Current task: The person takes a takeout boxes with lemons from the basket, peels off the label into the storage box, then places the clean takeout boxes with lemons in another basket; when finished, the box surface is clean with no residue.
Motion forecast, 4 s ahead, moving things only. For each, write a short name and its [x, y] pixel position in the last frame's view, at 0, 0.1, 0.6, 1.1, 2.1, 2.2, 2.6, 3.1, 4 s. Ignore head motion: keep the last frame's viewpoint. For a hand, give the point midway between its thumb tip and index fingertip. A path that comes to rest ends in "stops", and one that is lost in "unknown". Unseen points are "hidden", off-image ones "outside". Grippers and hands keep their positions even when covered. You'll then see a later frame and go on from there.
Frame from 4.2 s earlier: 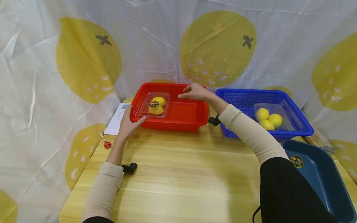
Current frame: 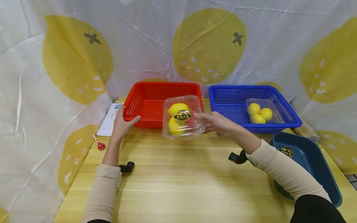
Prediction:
clear takeout box with two lemons: hidden [186, 121] [202, 146] [207, 152] stops
black and gold sticker label: hidden [186, 121] [203, 146] [207, 154] stops

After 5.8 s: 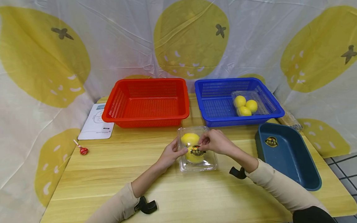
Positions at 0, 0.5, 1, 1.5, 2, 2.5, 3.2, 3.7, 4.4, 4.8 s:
black and gold sticker label: [197, 151] [198, 150] [199, 150] [199, 150] [199, 150] [199, 150] [203, 148] [206, 148] [256, 139] [275, 141]
right hand: [196, 149] [196, 149] [197, 148] [198, 148] [199, 148] [199, 148] [201, 145] [205, 145] [255, 137] [273, 140]

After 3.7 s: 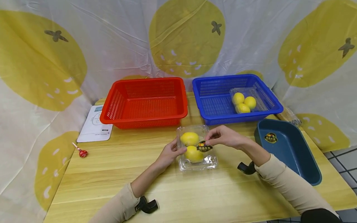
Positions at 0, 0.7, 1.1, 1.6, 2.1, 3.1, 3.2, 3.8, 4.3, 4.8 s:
black and gold sticker label: [204, 147] [255, 136] [274, 137] [272, 146] stops
right hand: [203, 144] [254, 134] [272, 136] [271, 144] [270, 148] [269, 142] [269, 141] [249, 130] [220, 138] [207, 144]

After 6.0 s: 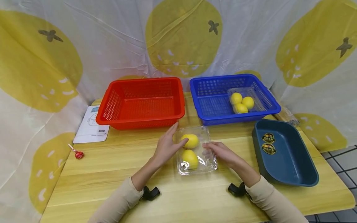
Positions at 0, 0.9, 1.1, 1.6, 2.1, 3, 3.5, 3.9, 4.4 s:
clear takeout box with two lemons: [196, 151] [199, 152] [199, 152] [199, 152] [201, 153] [216, 153] [229, 139] [228, 118] [227, 101]
left hand: [180, 131] [202, 106] stops
right hand: [200, 147] [203, 148] [203, 148] [203, 149] [205, 151] [220, 148] [233, 133] [234, 113] [233, 92]

